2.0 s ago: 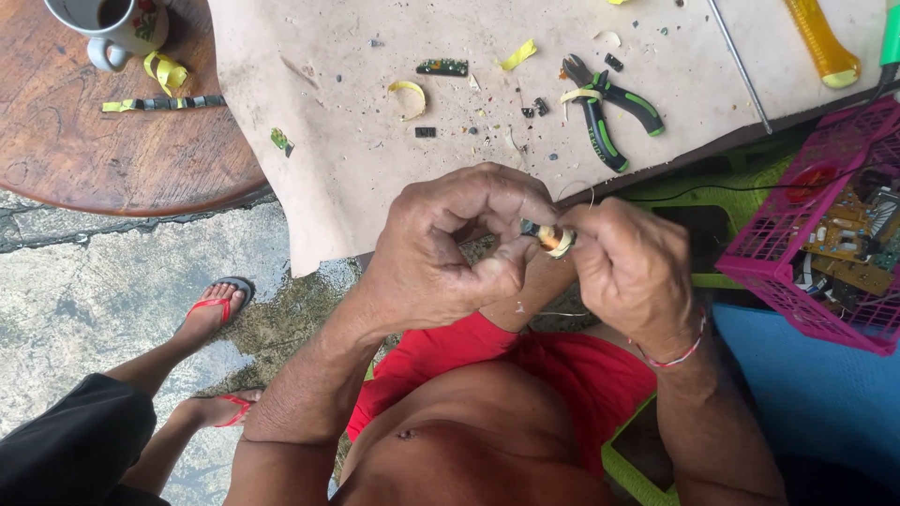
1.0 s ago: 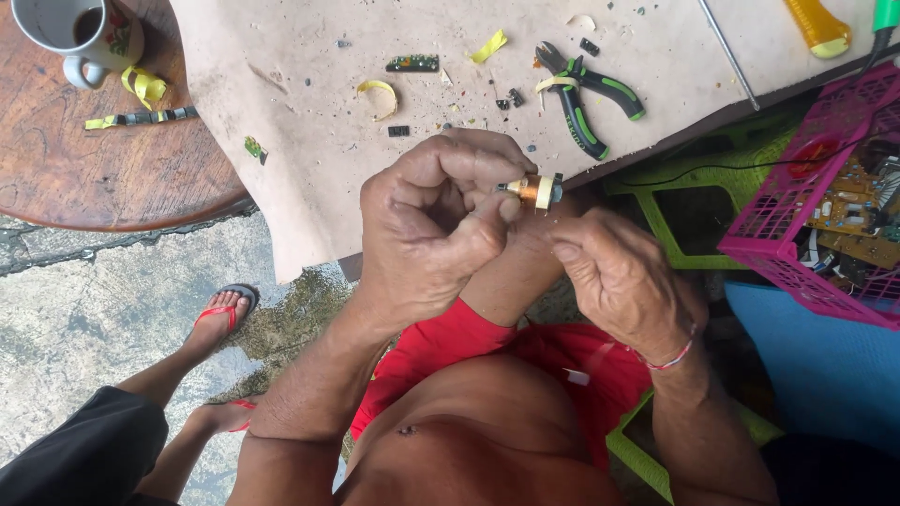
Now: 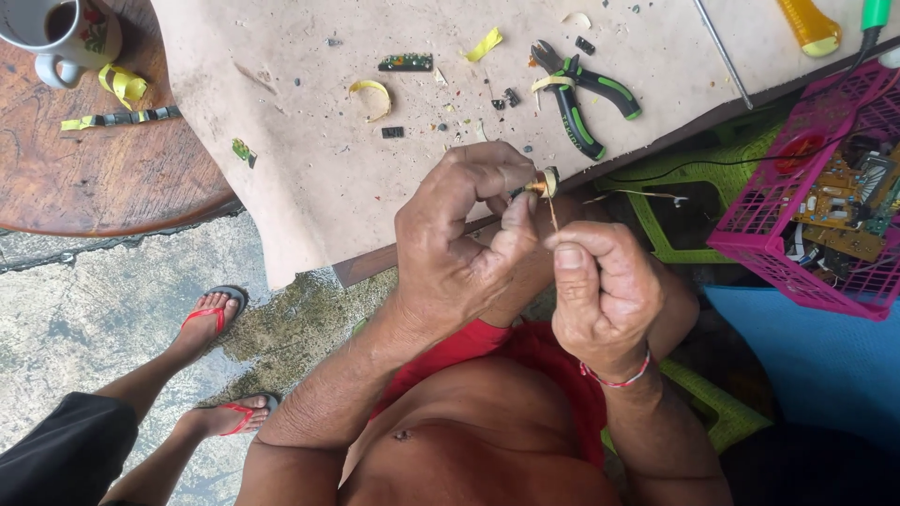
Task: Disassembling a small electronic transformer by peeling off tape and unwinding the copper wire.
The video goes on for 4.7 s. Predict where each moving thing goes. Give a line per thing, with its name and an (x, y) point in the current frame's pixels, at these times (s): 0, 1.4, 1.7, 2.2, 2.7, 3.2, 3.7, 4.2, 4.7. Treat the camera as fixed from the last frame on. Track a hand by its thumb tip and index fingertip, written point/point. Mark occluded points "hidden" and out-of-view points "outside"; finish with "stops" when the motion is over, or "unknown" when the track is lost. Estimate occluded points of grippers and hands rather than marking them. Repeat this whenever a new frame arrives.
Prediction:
small transformer bobbin with yellow tape: (539, 184) (555, 180) (535, 170) (537, 178) (541, 191) (552, 186) (558, 194) (552, 183) (536, 187)
thin copper wire: (554, 218) hidden (533, 192) (533, 232) (540, 208) (549, 179) (559, 143) (554, 197) (551, 237)
left hand: (524, 194)/(530, 183) (542, 201)/(541, 176) (524, 188)/(522, 177) (524, 199)/(523, 180) (524, 209)/(526, 187) (534, 203)/(541, 186) (539, 221)/(552, 200) (531, 211)/(539, 194) (515, 206)/(534, 186)
right hand: (574, 243)/(560, 237) (533, 222)/(540, 182) (547, 214)/(549, 195) (538, 267)/(534, 260) (534, 239)/(521, 193) (529, 228)/(523, 214) (588, 228)/(629, 156) (554, 221)/(574, 161) (554, 255)/(552, 249)

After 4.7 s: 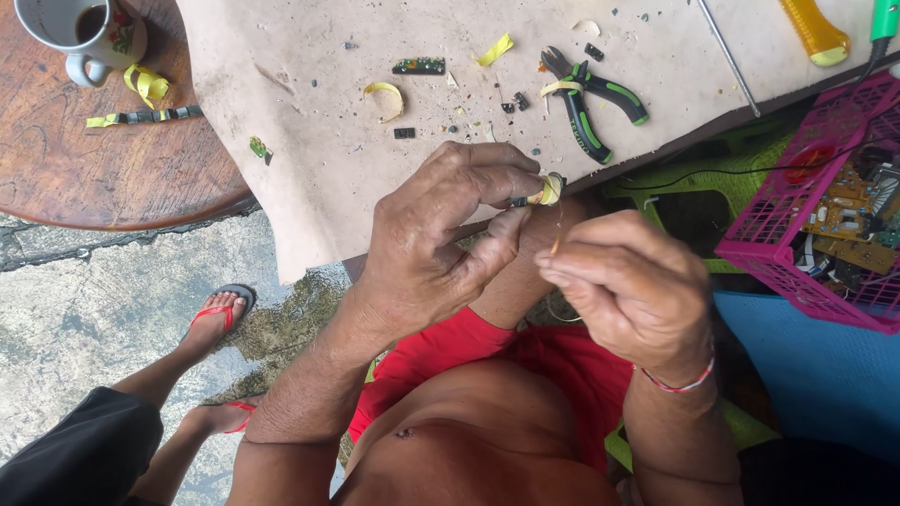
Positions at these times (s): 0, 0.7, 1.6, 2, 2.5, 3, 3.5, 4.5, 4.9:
small transformer bobbin with yellow tape: (543, 191) (543, 152) (566, 225) (574, 246) (562, 198) (574, 233) (565, 196) (545, 178) (546, 180)
thin copper wire: (557, 242) hidden hidden (598, 197) (549, 227) (555, 231) (560, 236) (536, 198) (541, 213)
left hand: (522, 209)/(541, 190) (512, 178)/(525, 160) (547, 245)/(558, 206) (552, 252)/(569, 212) (535, 212)/(552, 190) (550, 238)/(567, 216) (545, 210)/(556, 190) (522, 197)/(515, 179) (524, 199)/(526, 179)
right hand: (560, 260)/(558, 254) (637, 268)/(635, 235) (578, 211)/(567, 209) (625, 188)/(613, 178) (532, 252)/(532, 224) (586, 215)/(571, 201) (539, 266)/(544, 264) (552, 279)/(583, 187) (552, 235)/(559, 221)

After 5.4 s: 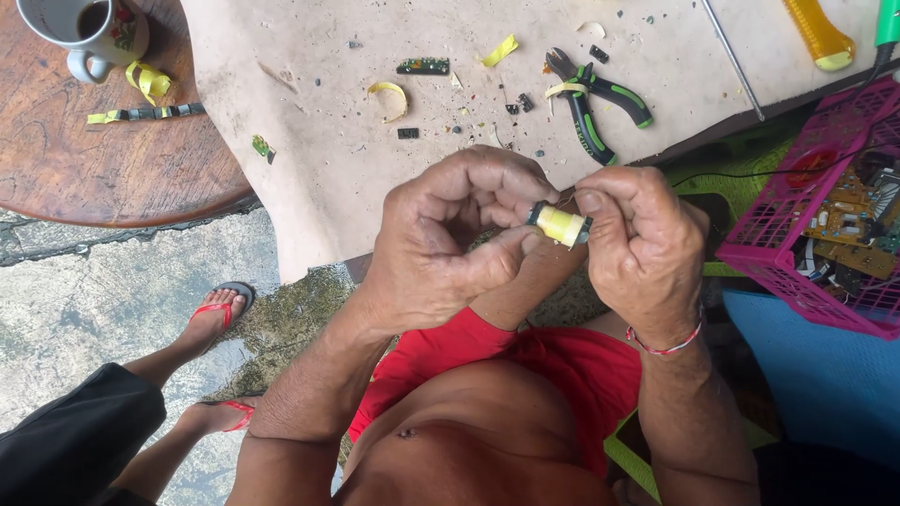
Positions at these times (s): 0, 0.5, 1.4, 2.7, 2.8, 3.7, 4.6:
small transformer bobbin with yellow tape: (560, 225) (555, 188) (532, 179) hidden hidden (438, 83) (438, 83)
thin copper wire: (568, 191) (581, 240) (550, 193) (593, 160) (596, 160) (614, 228) (622, 237)
curled ring of pale yellow tape: (388, 100) (388, 100) (388, 100) (396, 37) (397, 32) outside outside
left hand: (540, 239)/(542, 202) (530, 193)/(540, 165) (527, 191)/(568, 140) (458, 102)/(455, 57) (498, 124)/(493, 72) (622, 264)/(641, 253) (617, 251)/(634, 237)
right hand: (593, 191)/(593, 188) (600, 262)/(601, 252) (578, 205)/(567, 194) (614, 161)/(591, 165) (614, 162)/(595, 163) (611, 237)/(595, 222) (641, 273)/(628, 260)

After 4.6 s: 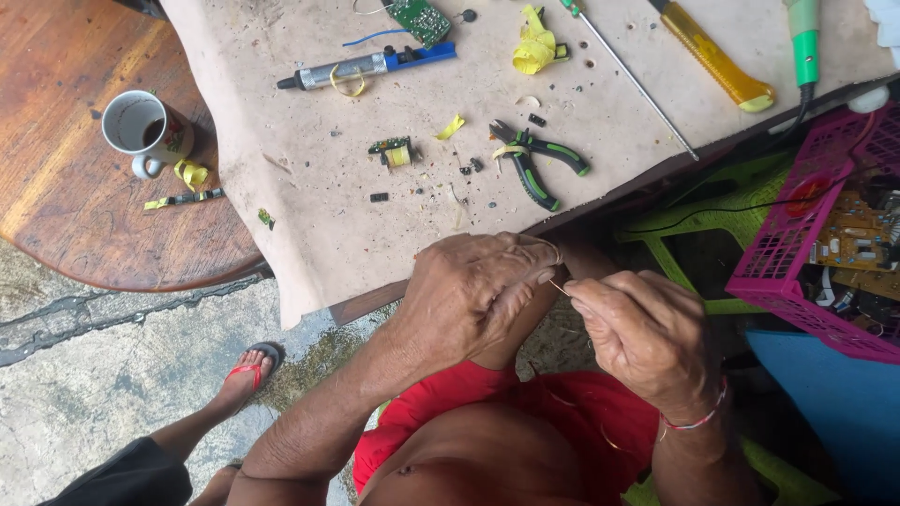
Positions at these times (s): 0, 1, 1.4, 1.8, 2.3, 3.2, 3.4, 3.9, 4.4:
thin copper wire: (554, 267) (527, 288) (556, 259) (540, 269) (550, 239) (564, 297) (558, 269) (575, 276) (594, 336)
left hand: (542, 278)/(559, 266) (529, 294)/(542, 295) (535, 265)/(552, 257) (532, 279)/(536, 265) (535, 275)/(549, 245) (556, 321)/(572, 302) (564, 315)/(560, 279) (572, 317)/(580, 293) (583, 345)/(588, 348)
right hand: (579, 299)/(569, 288) (565, 268)/(551, 270) (606, 252)/(601, 253) (565, 291)/(564, 289) (552, 298)/(560, 295) (555, 334)/(559, 320) (558, 340)/(562, 333) (572, 336)/(570, 320) (606, 339)/(596, 315)

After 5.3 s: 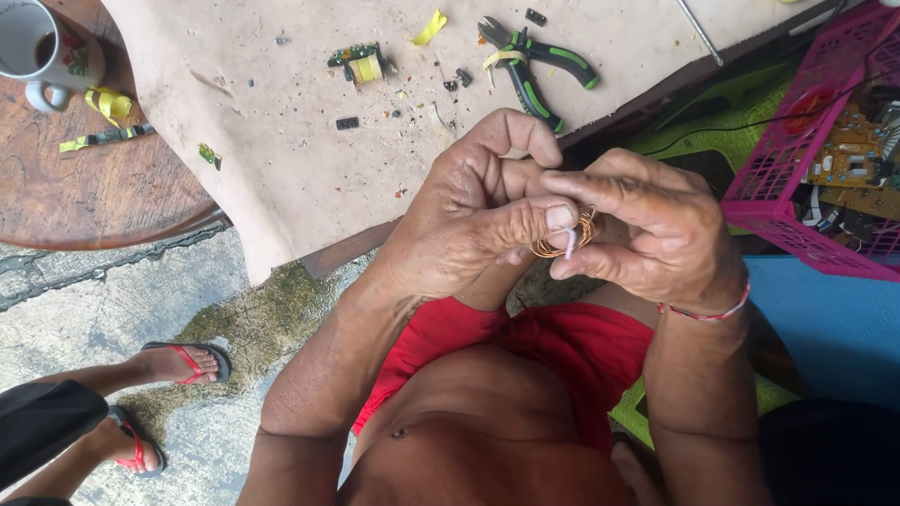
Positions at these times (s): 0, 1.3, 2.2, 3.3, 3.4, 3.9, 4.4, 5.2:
thin copper wire: (562, 233) (608, 207) (626, 227) (579, 218) (587, 235) (588, 230) (541, 169) (511, 218)
left hand: (563, 213)/(555, 169) (593, 240)/(595, 202) (596, 251)/(601, 237) (531, 234)/(564, 214) (531, 247)/(565, 229) (529, 245)/(562, 225) (508, 210)/(520, 182) (485, 226)/(502, 219)
right hand: (556, 269)/(561, 169) (605, 214)/(602, 196) (635, 183)/(679, 134) (606, 205)/(603, 207) (600, 180)/(601, 164) (579, 192)/(571, 198) (528, 188)/(550, 185) (512, 233)/(518, 203)

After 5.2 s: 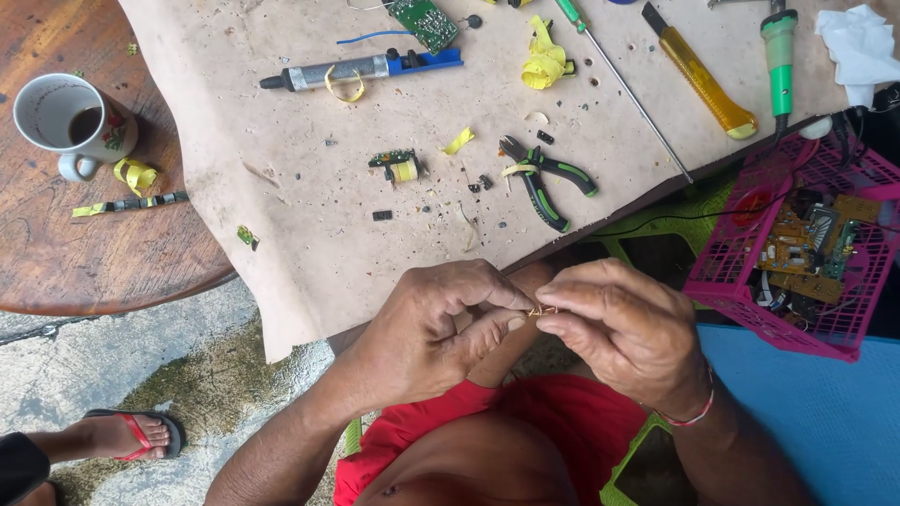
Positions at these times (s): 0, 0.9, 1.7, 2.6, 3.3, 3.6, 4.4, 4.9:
small transformer bobbin with yellow tape: (402, 170) (402, 170) (402, 170) (402, 170) (417, 190) (415, 198) (513, 236) (450, 238)
left hand: (524, 320)/(535, 312) (429, 241)/(388, 184) (375, 229)/(361, 200) (385, 214)/(372, 174) (412, 204)/(403, 194) (417, 219)/(410, 165) (496, 248)/(515, 203) (447, 252)/(448, 216)
right hand: (539, 322)/(545, 296) outside (581, 291)/(573, 277) (551, 286)/(545, 271) (553, 291)/(545, 280) (551, 303)/(541, 291) (493, 330)/(486, 324) unknown

